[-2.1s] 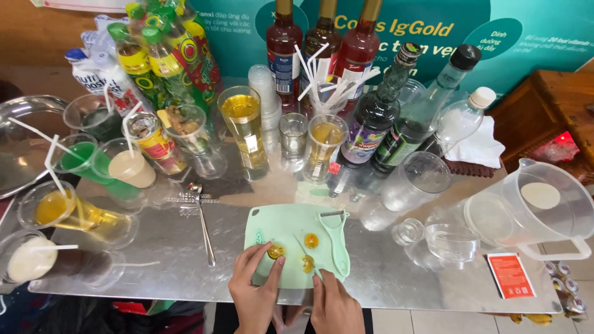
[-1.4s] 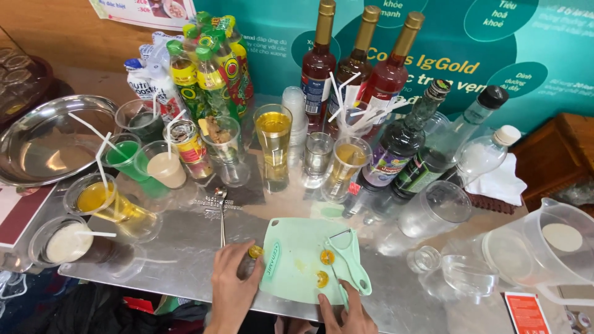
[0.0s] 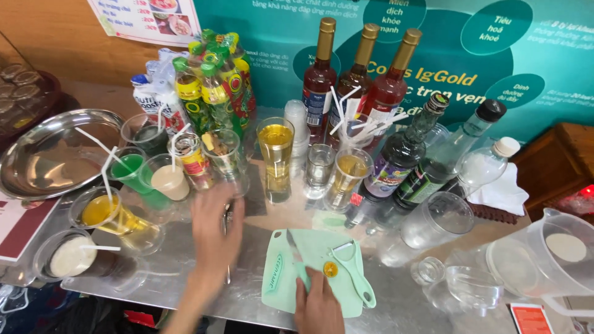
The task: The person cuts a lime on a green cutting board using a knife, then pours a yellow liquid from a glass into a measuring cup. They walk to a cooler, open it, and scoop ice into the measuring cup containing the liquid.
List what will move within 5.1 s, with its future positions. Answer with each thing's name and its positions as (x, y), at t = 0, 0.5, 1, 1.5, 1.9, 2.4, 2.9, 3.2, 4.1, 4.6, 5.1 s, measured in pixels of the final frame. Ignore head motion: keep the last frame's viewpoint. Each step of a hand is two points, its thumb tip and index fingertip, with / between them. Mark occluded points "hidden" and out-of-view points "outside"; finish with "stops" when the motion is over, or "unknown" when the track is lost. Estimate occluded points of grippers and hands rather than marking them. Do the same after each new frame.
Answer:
knife with mint green handle: (300, 264) (310, 279) (322, 295) (307, 323) (309, 321) (309, 320) (311, 319) (310, 318) (310, 320) (310, 322) (306, 328)
left hand: (238, 201)/(239, 190) (285, 275)/(270, 270) (276, 264)/(278, 244) (268, 266)/(258, 240) (269, 265)/(256, 246) (282, 271)/(268, 251) (279, 266)/(266, 246) (284, 270)/(271, 250) (268, 265)/(279, 245) (269, 265)/(276, 251) (271, 270)/(277, 260)
right hand: (297, 281)/(307, 270) (309, 296)/(316, 287) (336, 306)/(318, 302) (310, 330)/outside (312, 327)/(305, 332) (313, 324)/(303, 331) (314, 324)/(306, 327) (314, 325)/(305, 327) (316, 329)/(309, 327) (316, 329)/(303, 333) (310, 331)/outside

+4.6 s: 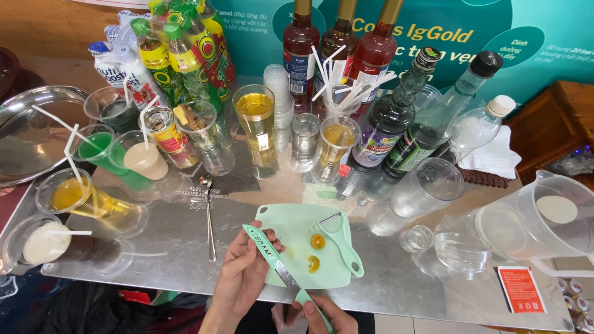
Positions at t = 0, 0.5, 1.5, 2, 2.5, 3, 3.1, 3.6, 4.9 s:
knife with mint green handle: (301, 294) (297, 300) (333, 291) (343, 288) (337, 291) (335, 289) (335, 289) (342, 279) (339, 285)
mint green knife sheath: (261, 245) (259, 248) (280, 285) (280, 284) (282, 285) (282, 283) (282, 283) (272, 277) (274, 279)
left hand: (255, 242)/(262, 227) (257, 247)/(263, 236) (280, 282)/(284, 280) (280, 279)/(286, 280) (284, 279)/(291, 281) (282, 277)/(288, 279) (282, 278)/(289, 278) (270, 268)/(278, 277) (272, 271)/(279, 277)
right hand: (306, 301)/(294, 306) (301, 303)/(290, 317) (332, 291)/(335, 297) (343, 289)/(346, 298) (336, 291)/(336, 296) (334, 290)/(336, 294) (335, 291)/(337, 293) (349, 285)/(346, 275) (342, 296)/(341, 276)

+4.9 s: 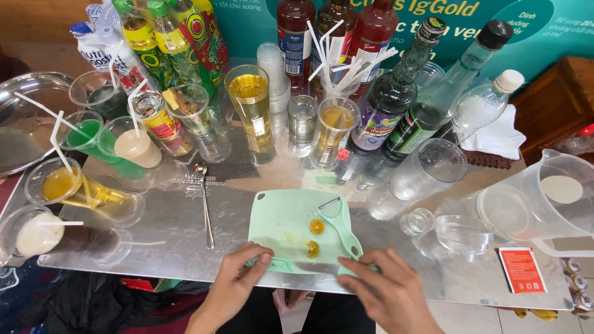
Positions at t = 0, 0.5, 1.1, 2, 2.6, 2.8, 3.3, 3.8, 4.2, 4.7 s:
knife with mint green handle: (338, 269) (349, 269) (351, 266) (348, 267) (337, 275) (333, 276) (327, 278) (322, 278) (327, 273) (324, 272)
mint green knife sheath: (272, 264) (274, 260) (273, 251) (278, 262) (281, 269) (286, 272) (292, 275) (296, 275) (300, 270) (295, 269)
left hand: (270, 256)/(278, 262) (270, 264)/(279, 250) (268, 257)/(279, 247) (273, 255)/(286, 257) (280, 261)/(289, 265) (286, 262)/(294, 271) (294, 265)/(303, 282) (296, 266)/(307, 270) (296, 279)/(301, 261) (292, 273)/(296, 261)
right hand: (341, 280)/(340, 260) (353, 278)/(352, 259) (354, 275)/(353, 257) (353, 266)/(355, 270) (338, 272)/(341, 277) (333, 271)/(336, 275) (328, 272)/(329, 277) (325, 270)/(330, 278) (333, 265)/(334, 277) (328, 262)/(332, 280)

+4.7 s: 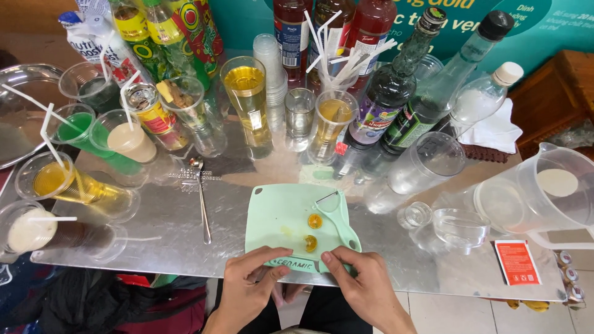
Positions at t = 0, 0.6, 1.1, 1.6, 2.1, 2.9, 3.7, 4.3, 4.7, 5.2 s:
knife with mint green handle: (320, 266) (297, 270) (233, 219) (241, 217) (239, 217) (221, 215) stops
mint green knife sheath: (291, 263) (268, 278) (226, 240) (235, 238) (231, 239) (219, 234) stops
mint green peeler: (339, 220) (339, 220) (339, 220) (339, 220) (339, 220) (344, 219) (354, 219) (362, 216) stops
left hand: (289, 267)/(293, 255) (273, 277)/(275, 275) (225, 241)/(223, 243) (232, 240)/(230, 239) (232, 237)/(225, 229) (257, 244)/(255, 235) (236, 233)/(235, 224) (243, 233)/(234, 230) (251, 233)/(240, 227) (228, 234)/(220, 230)
right hand: (325, 257)/(329, 275) (298, 264)/(308, 251) outside/(280, 332) unknown

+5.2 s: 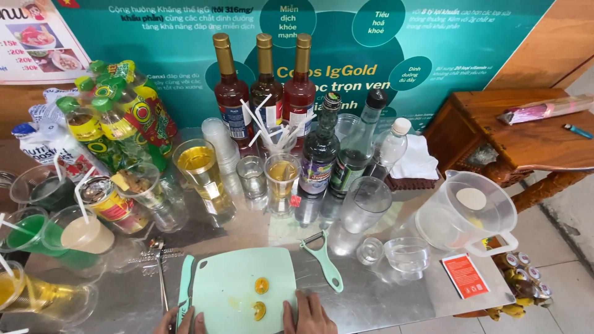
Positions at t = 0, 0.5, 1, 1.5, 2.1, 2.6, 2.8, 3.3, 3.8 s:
clear plastic measuring cup: (365, 205) (365, 205) (365, 205) (365, 205) (364, 207) (334, 219) (287, 231) (230, 254) (234, 257)
left hand: (199, 313)/(189, 310) (194, 314)/(191, 314) (187, 320)/(179, 312) (185, 311)/(178, 308) (182, 313)/(178, 310) (179, 317)/(181, 312) (212, 310)/(190, 284) (258, 287)/(198, 247) (260, 293)/(221, 239)
right hand: (286, 302)/(297, 293) (280, 304)/(293, 293) (287, 305)/(293, 293) (370, 229)/(401, 213) (346, 216)/(387, 183) (316, 235)/(352, 181) (271, 252)/(295, 189) (204, 270)/(235, 212) (199, 278)/(223, 216)

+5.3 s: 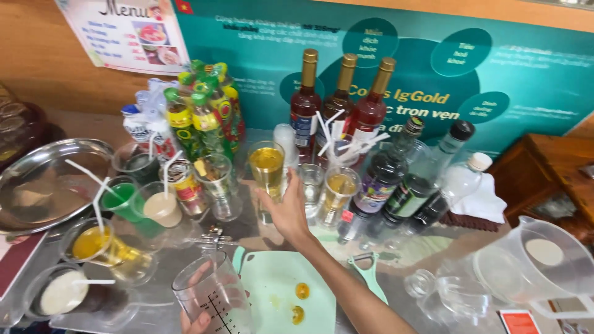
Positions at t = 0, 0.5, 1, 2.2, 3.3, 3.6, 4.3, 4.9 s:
clear plastic measuring cup: hidden hidden (205, 303) (284, 277) (318, 291) (301, 292) (271, 307) (254, 274)
tall glass of yellow liquid: (267, 179) (267, 177) (268, 180) (366, 266) (389, 284) (357, 247) (281, 203) (298, 223)
right hand: (255, 191)/(290, 169) (242, 171)/(288, 150) (246, 180)/(278, 152) (342, 283)/(374, 237) (365, 305)/(400, 254) (331, 261)/(369, 221) (261, 207)/(294, 177) (277, 245)/(305, 195)

